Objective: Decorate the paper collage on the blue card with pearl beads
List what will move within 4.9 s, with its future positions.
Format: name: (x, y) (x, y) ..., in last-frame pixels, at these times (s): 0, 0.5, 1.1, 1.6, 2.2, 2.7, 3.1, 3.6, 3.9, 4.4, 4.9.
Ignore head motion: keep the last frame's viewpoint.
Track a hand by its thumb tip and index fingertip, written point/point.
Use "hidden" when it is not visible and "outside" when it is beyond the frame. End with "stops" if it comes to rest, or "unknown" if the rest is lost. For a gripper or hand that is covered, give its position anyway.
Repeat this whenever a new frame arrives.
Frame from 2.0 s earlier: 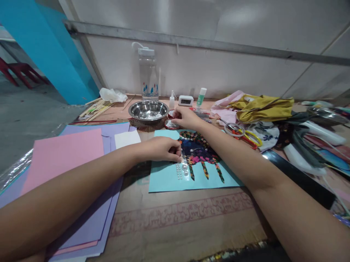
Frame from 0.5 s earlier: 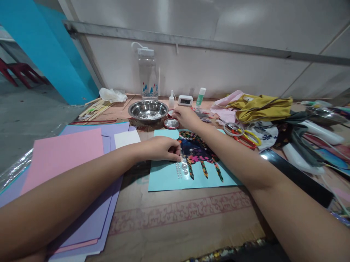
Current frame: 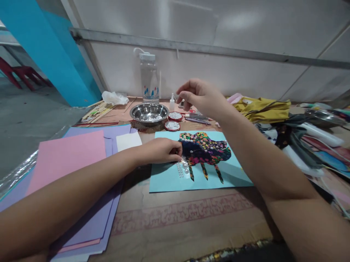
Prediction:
small round white adhesive dot: (177, 99) (185, 136) (186, 139) (184, 140) (183, 142) (184, 142) (185, 142) (184, 145) (185, 143) (185, 140) (184, 139)
left hand: (182, 160)/(179, 158) (184, 139)/(182, 138) (186, 140)/(184, 143) (188, 141)/(186, 144) (186, 142)/(185, 143) (185, 142)/(183, 144) (187, 144)/(185, 145) (188, 147)/(184, 148) (188, 148)/(184, 148) (188, 142)/(187, 143) (188, 141)/(185, 143)
right hand: (179, 96)/(176, 96) (189, 132)/(185, 134) (186, 141)/(184, 137) (185, 142)/(182, 141) (185, 141)/(184, 140) (186, 142)/(183, 141) (186, 142)/(185, 141) (186, 147)/(187, 145) (188, 147)/(187, 146) (184, 141)/(183, 139) (184, 141)/(182, 137)

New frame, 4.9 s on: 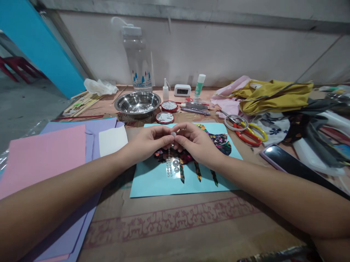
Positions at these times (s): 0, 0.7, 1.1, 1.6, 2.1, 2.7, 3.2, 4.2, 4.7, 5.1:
small round white adhesive dot: (173, 135) (171, 140) (170, 143) (175, 137) (176, 141) (177, 142) hidden hidden hidden (177, 142)
left hand: (177, 138)/(177, 140) (176, 142)/(171, 145) (170, 147)/(169, 148) (177, 138)/(179, 140) (177, 143)/(182, 141) (178, 144)/(183, 140) (178, 146)/(182, 145) (176, 145)/(181, 145) (176, 147)/(182, 147) (179, 144)/(183, 138)
right hand: (173, 138)/(171, 133) (172, 143)/(170, 138) (173, 145)/(169, 141) (176, 137)/(173, 134) (175, 142)/(172, 135) (176, 147)/(172, 135) (176, 148)/(173, 137) (177, 149)/(173, 138) (180, 147)/(177, 139) (177, 144)/(173, 134)

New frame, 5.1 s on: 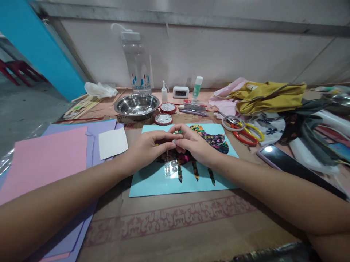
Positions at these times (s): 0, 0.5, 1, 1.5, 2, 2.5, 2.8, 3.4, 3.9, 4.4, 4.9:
small round white adhesive dot: (174, 142) (175, 139) (174, 139) (174, 139) (171, 136) (172, 137) (172, 137) (170, 139) stops
left hand: (177, 144)/(181, 138) (173, 143)/(175, 140) (173, 146)/(176, 144) (175, 143)/(175, 140) (174, 138)/(173, 137) (174, 136)/(176, 137) (174, 138)/(175, 138) (174, 140)/(174, 141) (169, 145)/(170, 145) (172, 142)/(171, 145) (170, 145)/(170, 145)
right hand: (174, 144)/(171, 134) (173, 140)/(176, 134) (177, 143)/(173, 137) (176, 140)/(173, 133) (173, 137)/(171, 133) (172, 140)/(170, 134) (172, 140)/(170, 134) (172, 143)/(168, 138) stops

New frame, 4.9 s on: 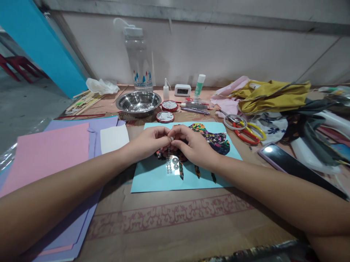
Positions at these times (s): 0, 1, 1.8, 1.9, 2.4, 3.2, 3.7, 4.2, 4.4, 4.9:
small round white adhesive dot: (171, 139) (171, 138) (171, 140) (171, 140) (171, 140) (171, 140) (170, 139) (172, 134) (173, 133) (173, 131)
left hand: (172, 142)/(172, 143) (171, 142)/(172, 141) (173, 143)/(171, 145) (172, 143)/(171, 145) (169, 145)/(170, 145) (171, 144)/(171, 145) (170, 144)/(171, 143) (175, 139)/(176, 138) (175, 135)/(177, 135) (176, 134)/(177, 132)
right hand: (173, 142)/(170, 138) (174, 142)/(170, 137) (173, 143)/(170, 140) (173, 143)/(170, 140) (173, 144)/(170, 140) (173, 143)/(170, 140) (173, 142)/(170, 138) (174, 138)/(170, 131) (175, 136)/(170, 131) (176, 134)/(172, 130)

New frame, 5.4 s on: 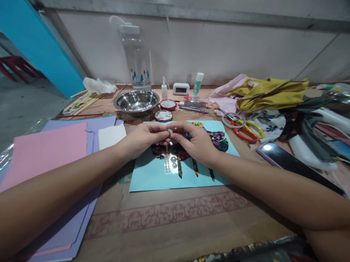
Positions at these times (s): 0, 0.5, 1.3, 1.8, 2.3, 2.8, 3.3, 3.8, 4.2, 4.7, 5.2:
small round white adhesive dot: (170, 132) (172, 132) (170, 136) (170, 138) (169, 140) (170, 136) (171, 135) (170, 137) (174, 129) (171, 132) (169, 135)
left hand: (173, 134)/(173, 136) (173, 133)/(172, 137) (172, 139)/(169, 141) (174, 141)/(169, 143) (171, 144)/(169, 144) (169, 140)/(171, 141) (172, 135)/(170, 143) (168, 140)/(168, 147) (172, 133)/(177, 132) (172, 132)/(172, 139) (170, 135)/(169, 143)
right hand: (173, 135)/(166, 130) (173, 135)/(169, 130) (172, 139)/(168, 134) (172, 140)/(168, 137) (173, 141)/(168, 141) (173, 139)/(168, 134) (173, 138)/(169, 134) (172, 141)/(168, 135) (176, 131)/(173, 127) (173, 135)/(171, 130) (171, 138)/(170, 134)

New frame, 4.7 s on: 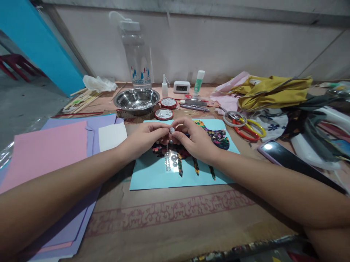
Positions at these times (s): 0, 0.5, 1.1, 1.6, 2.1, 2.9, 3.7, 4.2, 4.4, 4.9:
small round white adhesive dot: (172, 130) (170, 134) (172, 129) (173, 130) (171, 136) (168, 139) (172, 131) (171, 132) (171, 133) (171, 136)
left hand: (173, 131)/(173, 138) (170, 134)/(170, 141) (175, 131)/(175, 135) (175, 134)/(174, 136) (172, 141)/(170, 140) (170, 145)/(168, 145) (173, 135)/(172, 138) (175, 134)/(171, 138) (175, 136)/(171, 138) (174, 139)/(168, 142)
right hand: (173, 134)/(171, 128) (171, 137)/(171, 132) (174, 131)/(169, 127) (173, 134)/(169, 128) (172, 137)/(166, 136) (168, 142)/(165, 138) (174, 135)/(168, 129) (173, 137)/(165, 130) (173, 137)/(165, 131) (172, 139)/(166, 136)

